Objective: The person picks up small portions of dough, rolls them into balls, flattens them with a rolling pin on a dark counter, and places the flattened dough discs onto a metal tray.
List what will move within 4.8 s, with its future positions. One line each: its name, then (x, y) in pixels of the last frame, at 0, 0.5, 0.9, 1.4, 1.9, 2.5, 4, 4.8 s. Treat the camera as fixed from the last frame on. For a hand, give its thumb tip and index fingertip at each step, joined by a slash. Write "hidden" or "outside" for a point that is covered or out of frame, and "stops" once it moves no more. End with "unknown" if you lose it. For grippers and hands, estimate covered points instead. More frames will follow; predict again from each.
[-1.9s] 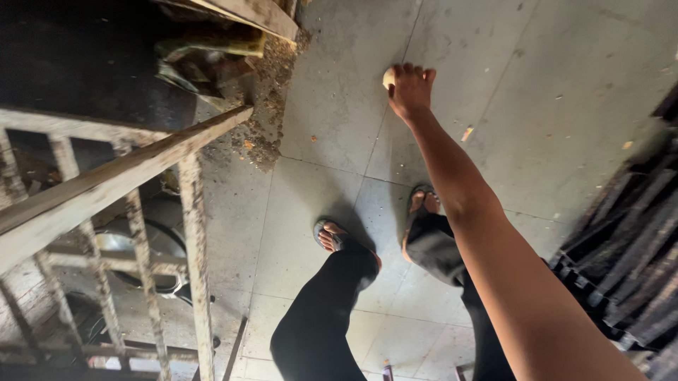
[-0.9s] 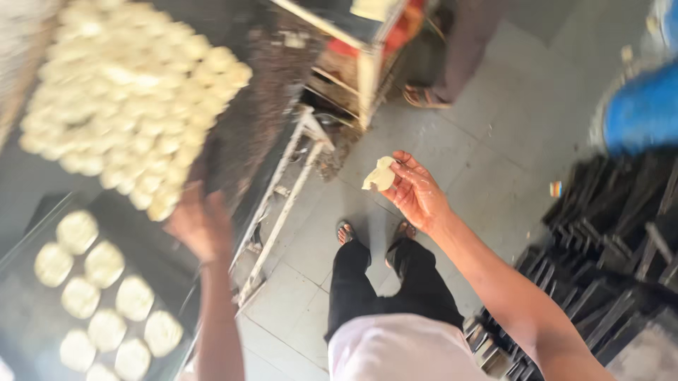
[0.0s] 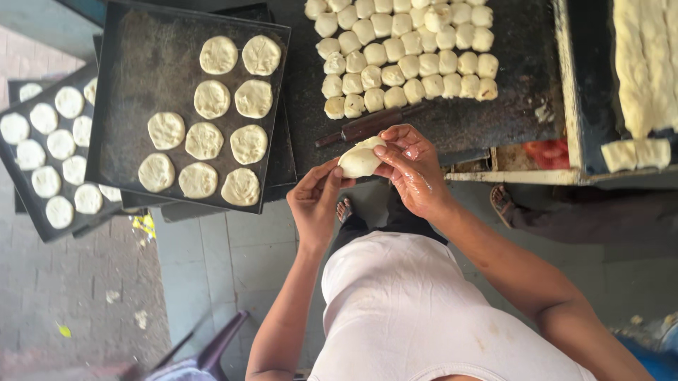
dark wooden rolling pin: (371, 125) (371, 125) (371, 125) (371, 125) (371, 125) (371, 125) (381, 150) (380, 151)
misshapen lump of dough: (361, 159) (391, 124) (404, 9) (437, 12) stops
left hand: (341, 173)/(342, 160) (314, 189)/(316, 181) (268, 293)/(269, 304) (280, 261)/(268, 256) (319, 211)/(316, 198) (357, 136)/(354, 121) (372, 163)/(357, 135) (372, 164)/(357, 137)
right hand: (382, 150)/(387, 139) (411, 104)/(415, 92) outside (350, 89)/(350, 58) (450, 62)/(448, 46) (481, 118)/(483, 116) (371, 115)/(372, 103) (397, 110)/(400, 102)

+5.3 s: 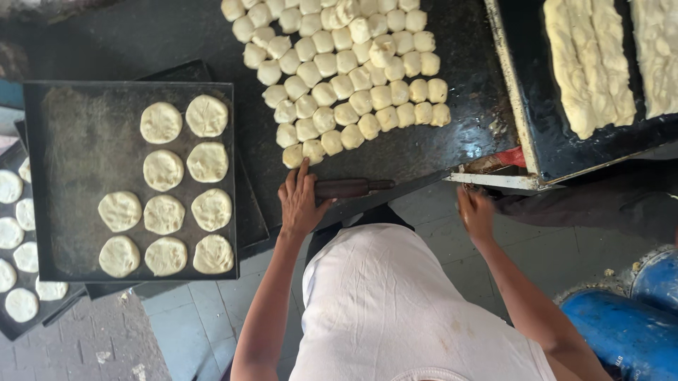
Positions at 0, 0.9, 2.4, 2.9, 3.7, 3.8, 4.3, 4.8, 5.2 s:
dark wooden rolling pin: (339, 188) (334, 177) (319, 173) (319, 173) (328, 169) (316, 156) (301, 139) (310, 135) (331, 157)
pale dough piece: hidden hidden hidden hidden (426, 59) (407, 70) (348, 110) (336, 150) (331, 140)
left hand: (332, 203)/(315, 179) (341, 207)/(318, 175) (294, 93)/(284, 58) (392, 121)/(391, 93) (315, 185)/(299, 164) (306, 176)/(288, 160) (291, 164)/(271, 150) (306, 155)/(287, 133) (334, 172)/(315, 148)
right hand: (451, 201)/(456, 199) (437, 139)/(444, 126) (351, 87)/(342, 51) (396, 122)/(393, 91) (427, 68)/(421, 53) (411, 93)/(404, 78) (348, 131)/(338, 119) (319, 187)/(328, 149) (351, 126)/(347, 120)

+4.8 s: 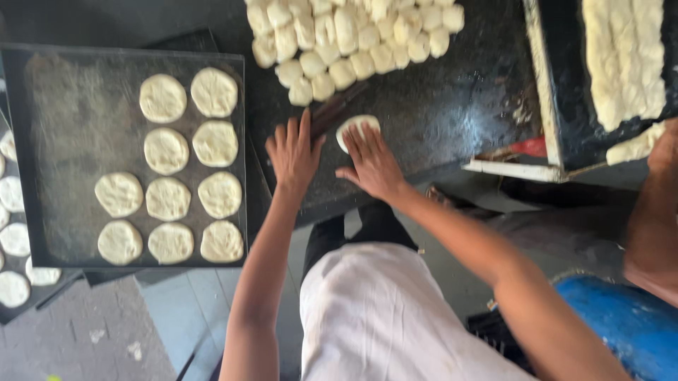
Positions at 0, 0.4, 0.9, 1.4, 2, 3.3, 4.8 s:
dark wooden rolling pin: (326, 114) (350, 140) (351, 149) (295, 163) hidden hidden (301, 137)
pale dough piece: (357, 132) (354, 121) (354, 121) (292, 157) (99, 133) (104, 117) (104, 117)
pale dough piece: hidden hidden hidden hidden hidden (355, 119) (207, 121)
left hand: (320, 137)/(300, 112) (352, 156)/(332, 129) (342, 154)/(320, 134) (309, 155)/(294, 147) (332, 168)/(324, 152) (319, 143)/(292, 135) (311, 154)/(285, 140)
right hand: (336, 172)/(346, 130) (373, 104)/(369, 98) (370, 105)/(372, 89) (279, 146)/(273, 143) (140, 135)/(109, 131) (352, 138)/(340, 104) (203, 95)/(200, 98)

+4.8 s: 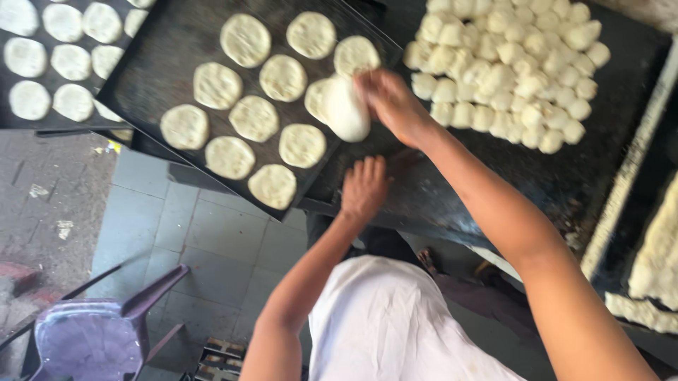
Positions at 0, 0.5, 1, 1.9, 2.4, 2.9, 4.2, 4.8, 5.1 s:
dark wooden rolling pin: (394, 164) (405, 175) (415, 187) (405, 153) (401, 152) (434, 186) (401, 157) (426, 174) (409, 180)
pale dough piece: (346, 108) outside (287, 6) stops
pale dough piece: hidden hidden (449, 119) (435, 166) (445, 169) (441, 173) (111, 89) (161, 103) (161, 103)
left hand: (391, 183)/(379, 158) (382, 189)/(384, 166) (402, 200)/(394, 176) (400, 173)/(380, 157) (397, 174)/(381, 154) (429, 199)/(416, 170) (377, 185)/(379, 167) (394, 198)/(393, 179) (394, 194)/(384, 170)
right hand: (363, 88)/(355, 88) (279, 16)/outside (444, 127)/(449, 114) (446, 173)/(449, 152) (416, 208)/(436, 167) (464, 166)/(462, 165) (128, 114)/(129, 114) (364, 138)/(367, 147) (477, 127)/(472, 116)

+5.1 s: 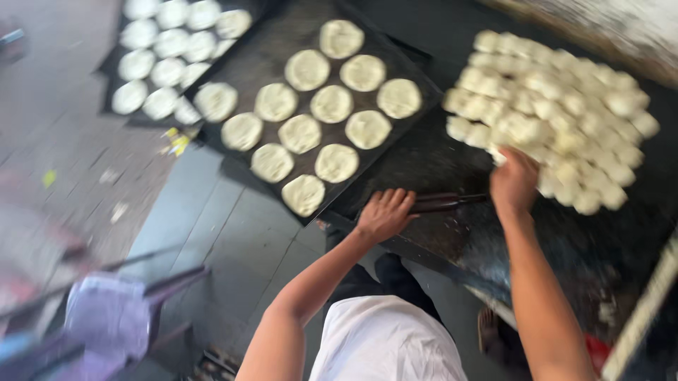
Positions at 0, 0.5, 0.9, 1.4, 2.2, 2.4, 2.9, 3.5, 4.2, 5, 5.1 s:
dark wooden rolling pin: (432, 202) (427, 182) (440, 181) (477, 185) (457, 186) (453, 186) (441, 186) (443, 174) (448, 171) (477, 211) (462, 198)
pale dough piece: (498, 156) (471, 183) (482, 201) (475, 204) (295, 110) (254, 70) (275, 70) stops
pale dough piece: (513, 160) (513, 160) (513, 160) hidden hidden hidden (513, 159) (494, 196) (500, 193) stops
left hand: (416, 214)/(409, 190) (422, 200)/(406, 180) (435, 203)/(418, 186) (472, 194)/(456, 167) (426, 201)/(417, 189) (417, 204)/(416, 188) (422, 198)/(420, 188) (434, 190)/(421, 172) (440, 190)/(425, 171) (467, 217)/(465, 189) (454, 208)/(446, 184)
right hand: (503, 161)/(499, 150) (484, 189)/(480, 173) (457, 229)/(480, 195) (511, 169)/(511, 167) (309, 120)/(308, 113) (260, 78)/(251, 72) (502, 155)/(505, 165) (498, 211)/(493, 196) (465, 220)/(487, 186) (517, 199)/(523, 190) (514, 194)/(529, 186)

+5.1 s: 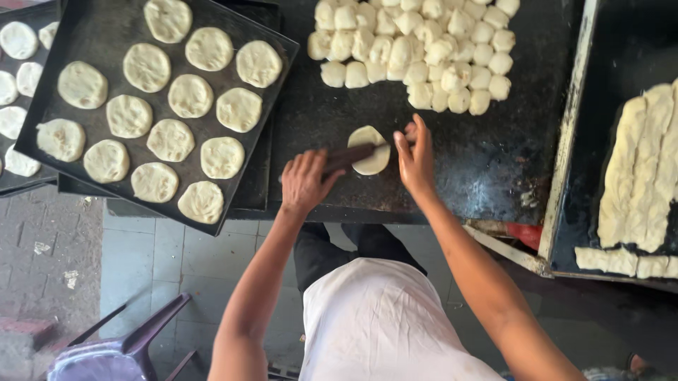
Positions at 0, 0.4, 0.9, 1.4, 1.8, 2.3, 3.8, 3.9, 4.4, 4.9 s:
dark wooden rolling pin: (345, 158) (342, 152) (338, 145) (333, 138) (336, 135) (349, 122) hidden hidden (342, 135) (307, 116)
pale dough piece: (369, 149) (268, 152) (110, 40) stops
pale dough piece: hidden hidden hidden (423, 88) (383, 107) (391, 141) (124, 11) outside stops
pale dough piece: hidden hidden hidden hidden (453, 92) (453, 92) (453, 92) (453, 92) (465, 87) (364, 138)
left hand: (342, 171)/(324, 149) (318, 167)/(304, 146) (317, 178)/(316, 161) (325, 162)/(308, 144) (331, 159)/(311, 144) (349, 143)/(325, 129) (321, 163)/(318, 144) (324, 166)/(321, 150) (334, 158)/(319, 135) (211, 185)/(173, 200)
right hand: (390, 138)/(402, 124) (257, 134)/(260, 134) (134, 44)/(141, 56) (428, 106)/(427, 90) (383, 118)/(376, 109) (366, 169)/(374, 144) unknown

